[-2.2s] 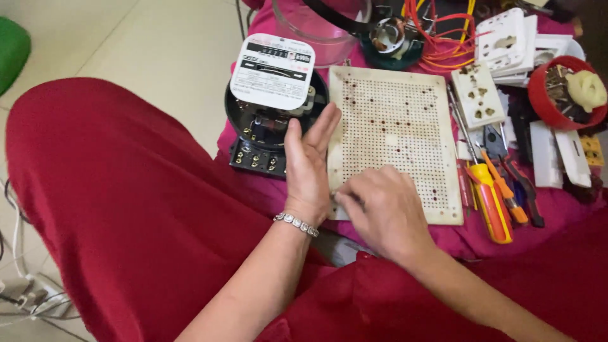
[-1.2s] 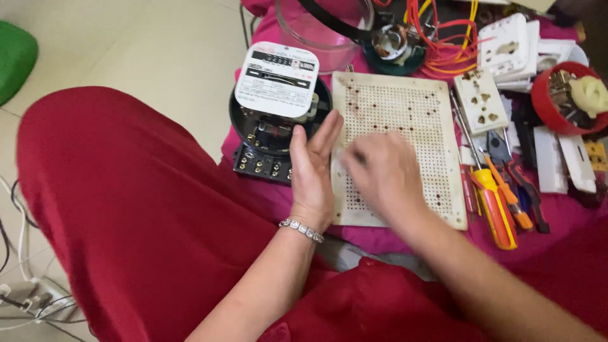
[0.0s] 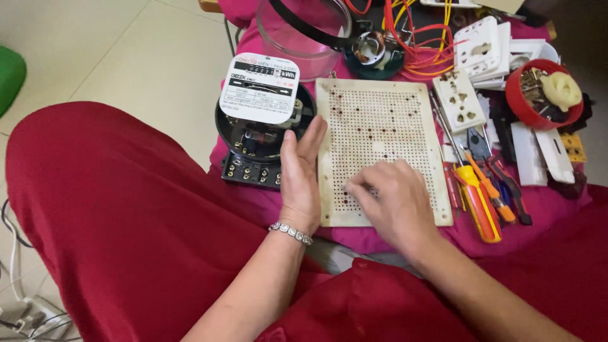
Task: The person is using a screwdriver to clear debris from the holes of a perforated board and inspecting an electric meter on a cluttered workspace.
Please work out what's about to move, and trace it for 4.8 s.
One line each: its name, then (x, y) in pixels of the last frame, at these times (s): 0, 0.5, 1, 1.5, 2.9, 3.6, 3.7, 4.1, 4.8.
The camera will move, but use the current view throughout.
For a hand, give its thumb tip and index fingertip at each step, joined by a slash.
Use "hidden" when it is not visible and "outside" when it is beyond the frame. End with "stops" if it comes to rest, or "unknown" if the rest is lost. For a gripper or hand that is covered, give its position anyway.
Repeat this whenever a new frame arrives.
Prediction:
small white cleaning wad: (347, 188) (351, 120) (346, 106) (339, 97) (326, 93) (329, 77) hidden hidden hidden
left hand: (287, 132)/(319, 111) (358, 183)/(360, 150) (360, 183)/(361, 151) (361, 177)/(361, 145) (356, 173)/(357, 137) (358, 174)/(359, 141) (357, 174)/(358, 142) stops
right hand: (352, 189)/(355, 186) (356, 118)/(359, 121) (354, 106)/(355, 109) (341, 97)/(347, 101) (329, 91)/(337, 98) (332, 76)/(341, 83) (346, 74)/(353, 85) (337, 71)/(345, 78) (338, 70)/(347, 79)

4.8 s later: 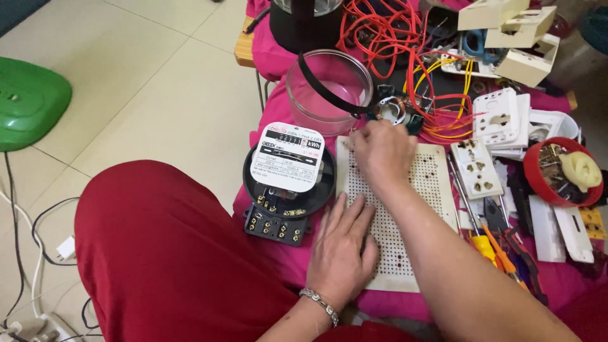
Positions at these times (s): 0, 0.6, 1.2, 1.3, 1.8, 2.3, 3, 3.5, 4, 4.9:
right hand: (358, 134)/(366, 142) (414, 146)/(418, 151) (425, 148)/(429, 154) (426, 149)/(431, 156) (415, 155)/(421, 160) (370, 159)/(374, 162) (410, 168)/(415, 172) (447, 161)/(453, 162) (449, 153)/(456, 156) (444, 149)/(451, 152)

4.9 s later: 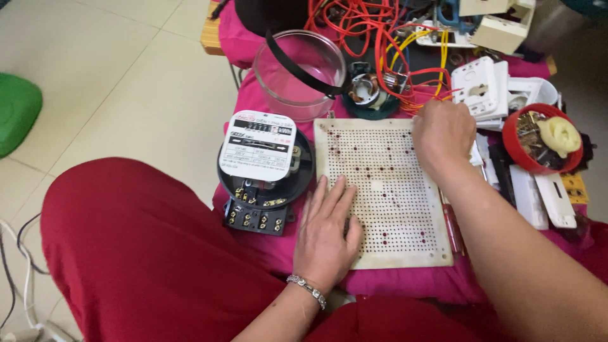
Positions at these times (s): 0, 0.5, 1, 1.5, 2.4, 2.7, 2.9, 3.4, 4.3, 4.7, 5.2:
small white cleaning wad: hidden hidden (405, 118) (384, 136) (339, 175) (323, 135) (326, 166) (331, 169) (365, 155) (353, 183) (355, 167)
left hand: (353, 221)/(352, 187) (354, 220)/(353, 187) (353, 221)/(352, 187) (354, 221)/(352, 188) (346, 215)/(337, 198) (347, 215)/(336, 193) (345, 213)/(332, 181) (354, 219)/(337, 180) (354, 222)/(352, 191) (352, 220)/(354, 189) (355, 224)/(361, 198)
right hand: (421, 119)/(428, 121) (421, 117)/(421, 119) (412, 118)/(417, 122) (358, 154)/(361, 157) (343, 175)/(346, 175) (328, 134)/(333, 132) (330, 162)/(334, 164) (333, 160)/(339, 161) (368, 156)/(372, 157) (357, 183)/(358, 181) (358, 167)/(360, 169)

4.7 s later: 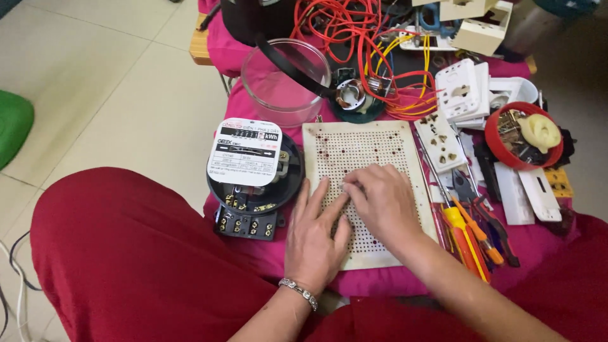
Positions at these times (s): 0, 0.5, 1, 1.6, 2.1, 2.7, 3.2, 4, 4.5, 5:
small white cleaning wad: (345, 186) (346, 171) (358, 145) (369, 141) (372, 141) (374, 146) (399, 178) (409, 139) hidden hidden
left hand: (344, 222)/(345, 192) (347, 226)/(352, 200) (347, 225)/(353, 200) (347, 226)/(352, 201) (346, 225)/(352, 199) (347, 226)/(353, 200) (347, 225)/(351, 200) (349, 222)/(353, 197) (349, 227)/(354, 205) (369, 291)/(351, 234)
right hand: (348, 185)/(349, 183) (349, 170)/(352, 172) (362, 145)/(365, 147) (373, 141)/(378, 141) (376, 140)/(381, 140) (379, 144)/(384, 147) (404, 179)/(409, 182) (413, 140)/(418, 142) (375, 182)/(375, 182) (366, 188)/(367, 188)

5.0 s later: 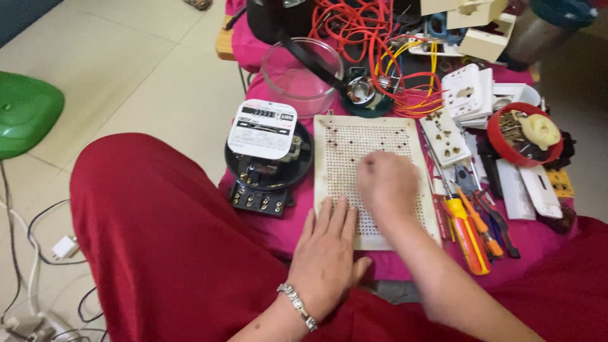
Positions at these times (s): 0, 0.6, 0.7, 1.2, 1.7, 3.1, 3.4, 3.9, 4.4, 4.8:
white perforated plastic board: (372, 181) (372, 181) (372, 181) (372, 181) (372, 181) (372, 181) (372, 181) (374, 177) (390, 159) (410, 152)
small white cleaning wad: hidden hidden (330, 176) (327, 179) hidden (344, 158) (335, 206) (418, 193) (421, 191) (434, 167)
left hand: (365, 260)/(349, 207) (355, 246)/(353, 218) (357, 245)/(354, 212) (353, 245)/(350, 216) (351, 241)/(349, 213) (355, 246)/(355, 234) (353, 243)/(355, 235) (343, 208)/(314, 194) (364, 191)/(358, 165) (402, 153)/(400, 130)
right hand: (365, 165)/(366, 167) (341, 174)/(343, 178) (334, 174)/(337, 179) (332, 180)/(338, 182) (352, 180)/(355, 184) (347, 157)/(351, 158) (341, 205)/(345, 206) (420, 199)/(422, 196) (426, 195)/(427, 192) (442, 174)/(443, 169)

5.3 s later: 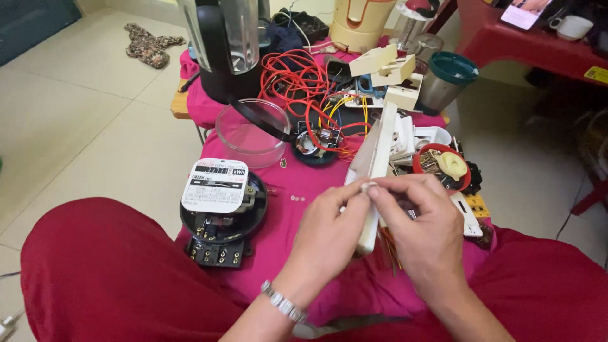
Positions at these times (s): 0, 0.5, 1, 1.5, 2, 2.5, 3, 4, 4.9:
white perforated plastic board: (374, 179) (366, 171) (374, 168) (364, 161) (371, 163) (368, 161) (364, 164) (356, 168) (331, 161)
small white cleaning wad: (367, 187) (362, 169) (382, 122) (386, 112) (381, 107) (378, 132) (355, 161) (362, 140) (333, 138)
left hand: (365, 195)/(375, 182) (367, 209)/(356, 190) (373, 214)/(364, 193) (361, 210)/(355, 188) (371, 212)/(366, 186) (367, 210)/(363, 188) (364, 211)/(357, 194) (337, 222)/(333, 218) (297, 186)/(298, 182)
right hand: (376, 195)/(376, 186) (370, 175)/(368, 175) (387, 124)/(388, 128) (391, 113)/(391, 119) (387, 107)/(391, 110) (385, 133)/(388, 136) (366, 165)/(368, 166) (369, 141)/(374, 145) (341, 137)/(344, 139)

